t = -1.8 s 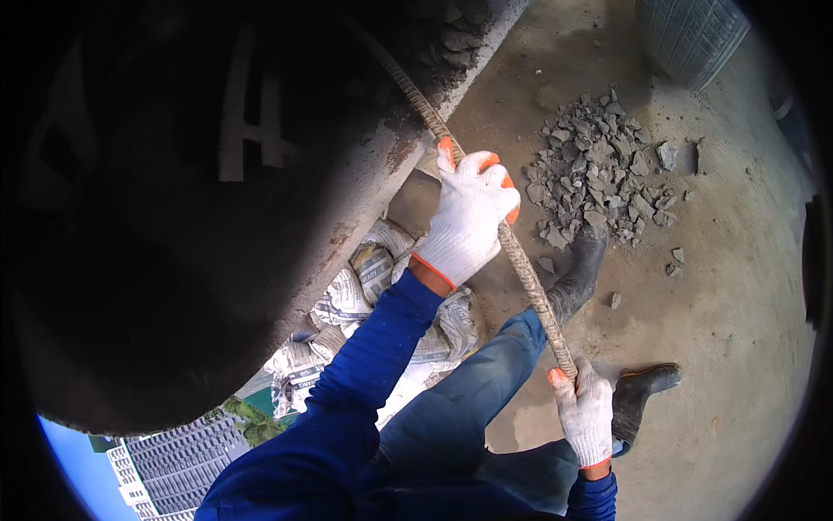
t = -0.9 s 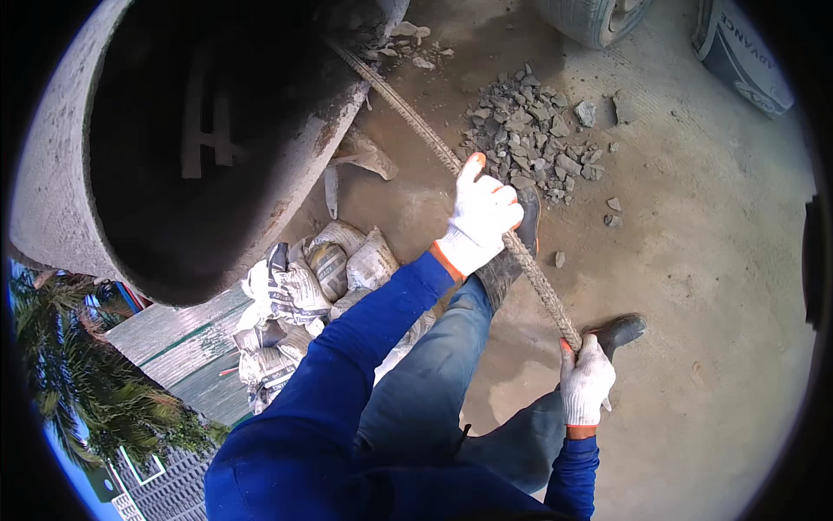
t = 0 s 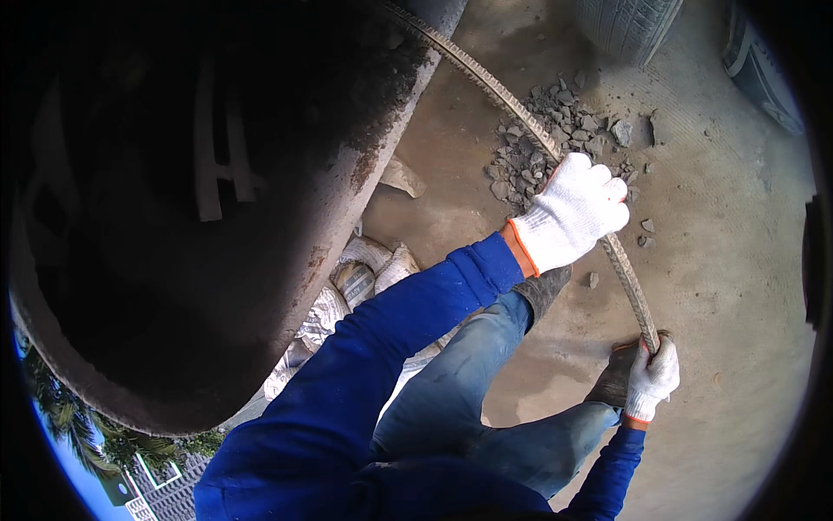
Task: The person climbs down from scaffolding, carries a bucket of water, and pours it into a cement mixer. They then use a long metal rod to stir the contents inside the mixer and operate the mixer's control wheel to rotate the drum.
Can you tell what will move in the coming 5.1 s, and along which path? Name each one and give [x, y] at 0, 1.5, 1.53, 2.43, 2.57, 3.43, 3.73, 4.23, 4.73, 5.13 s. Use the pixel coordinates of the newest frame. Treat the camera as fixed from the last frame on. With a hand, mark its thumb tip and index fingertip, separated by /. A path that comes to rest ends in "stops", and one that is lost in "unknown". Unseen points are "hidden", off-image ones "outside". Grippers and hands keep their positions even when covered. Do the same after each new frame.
long ribbed steel rod: [552, 148] [572, 143] [564, 138] [550, 140] [521, 137] [584, 169] [524, 149] [532, 267] [534, 146] [480, 214]
left hand: [605, 217]/[608, 216] [570, 132]/[556, 125] [555, 122]/[539, 115] [539, 118]/[525, 112] [482, 114]/[481, 104] [586, 166]/[578, 161] [495, 121]/[491, 113] [555, 285]/[549, 282] [511, 124]/[504, 117] [480, 216]/[471, 213]
right hand: [648, 338]/[659, 338] [677, 326]/[688, 335] [676, 313]/[689, 323] [646, 310]/[658, 318] [635, 279]/[652, 281] [668, 348]/[678, 354] [638, 297]/[656, 297] [666, 369]/[678, 362] [644, 298]/[659, 302] [659, 301]/[675, 296]

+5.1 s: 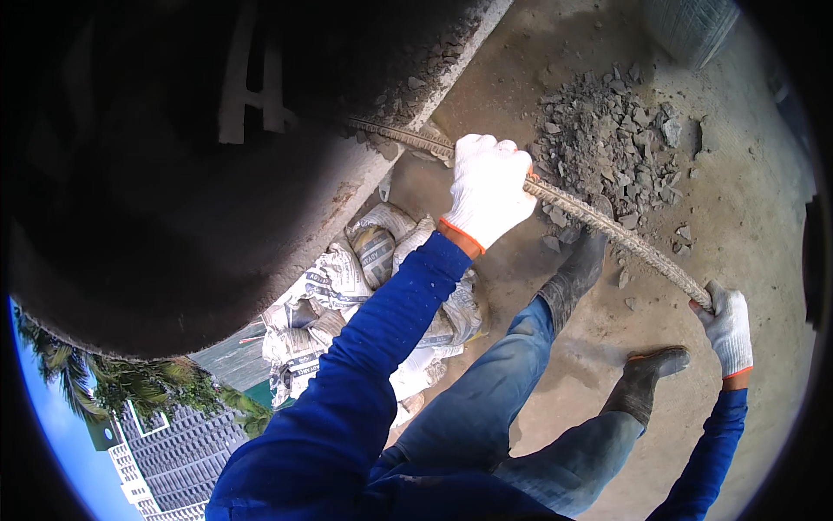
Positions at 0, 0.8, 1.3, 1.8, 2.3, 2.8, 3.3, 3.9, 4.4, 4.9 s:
long ribbed steel rod: [527, 182] [489, 92] [562, 186] [547, 169] [466, 101] [537, 88] [464, 132] [472, 42] [539, 131] [492, 130]
left hand: [529, 182]/[521, 177] [473, 81]/[470, 71] [563, 201]/[559, 190] [549, 176]/[550, 167] [415, 64]/[399, 60] [541, 85]/[527, 79] [429, 99]/[417, 93] [397, 26]/[384, 24] [543, 122]/[530, 116] [539, 197]/[541, 139]
right hand: [695, 307]/[711, 304] [592, 242]/[613, 234] [666, 377]/[686, 368] [696, 381]/[703, 375] [605, 251]/[626, 262] [723, 298]/[727, 301] [595, 320]/[612, 328] [636, 149]/[668, 157] [666, 346]/[677, 354] [642, 262]/[659, 272]

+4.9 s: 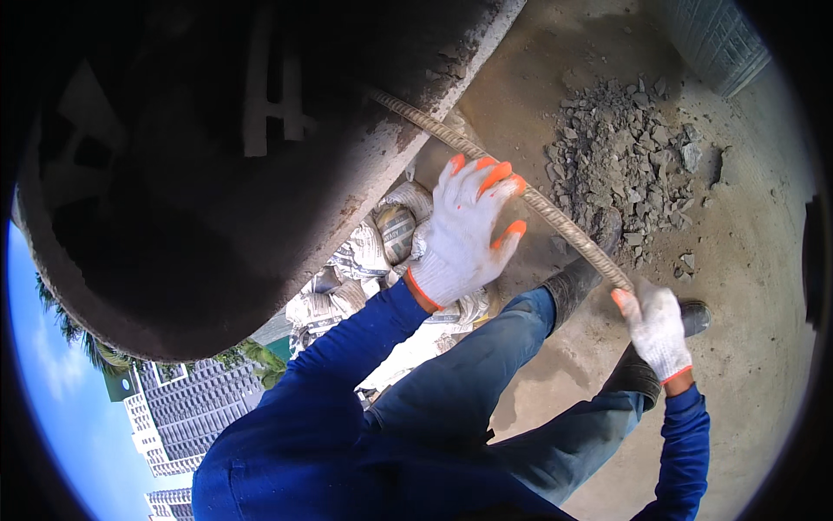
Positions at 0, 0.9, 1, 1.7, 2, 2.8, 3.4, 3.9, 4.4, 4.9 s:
long ribbed steel rod: [482, 158] [467, 155] [461, 151] [474, 179] [439, 191] [506, 258] [366, 257] [379, 248] [344, 309] [532, 319]
left hand: [514, 227]/[516, 180] [480, 160]/[494, 156] [478, 161]/[496, 158] [468, 172]/[471, 161] [471, 196]/[474, 184] [515, 239]/[531, 249] [367, 267]/[388, 244] [339, 238]/[378, 197] [303, 185]/[343, 176] [504, 235]/[512, 250]
right hand: [616, 294]/[636, 305] [593, 274]/[620, 283] [585, 267]/[611, 276] [613, 317]/[634, 323] [548, 304]/[567, 317] [609, 459]/[619, 463] [449, 442]/[479, 450] [491, 504]/[530, 509] [414, 492]/[461, 502] [594, 515]/outside

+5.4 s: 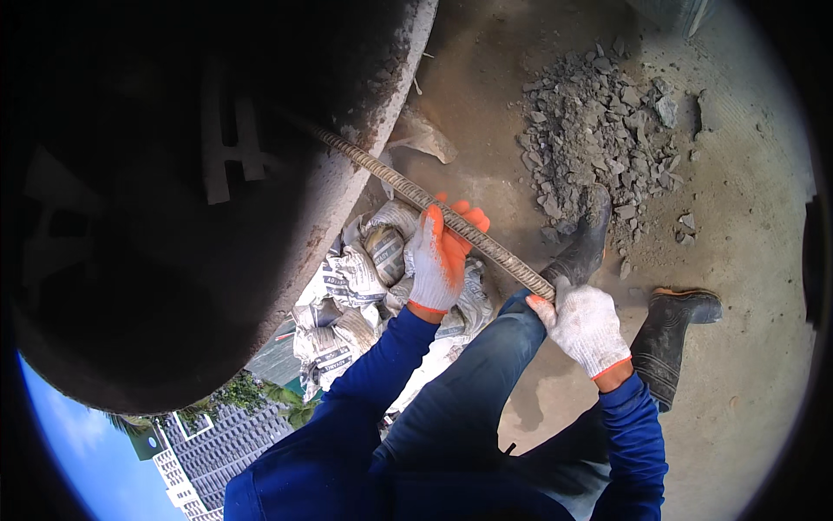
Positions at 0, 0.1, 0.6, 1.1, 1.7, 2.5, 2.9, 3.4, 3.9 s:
long ribbed steel rod: [410, 191] [406, 199] [480, 237] [426, 197] [468, 251] [520, 213] [542, 214] [567, 73] [560, 94]
left hand: [432, 210]/[446, 199] [417, 202]/[429, 191] [482, 236]/[494, 223] [459, 223]/[464, 206] [502, 278]/[508, 265] [533, 209]/[541, 203] [620, 291]/[619, 286] [579, 66]/[572, 62] [575, 94]/[575, 94]
right hand: [528, 303]/[560, 302] [521, 319]/[551, 319] [609, 435]/[628, 439] [600, 307]/[627, 301] [570, 424]/[590, 429] [629, 389]/[647, 397] [655, 415]/[669, 418] [665, 299]/[677, 297] [663, 344]/[680, 330]

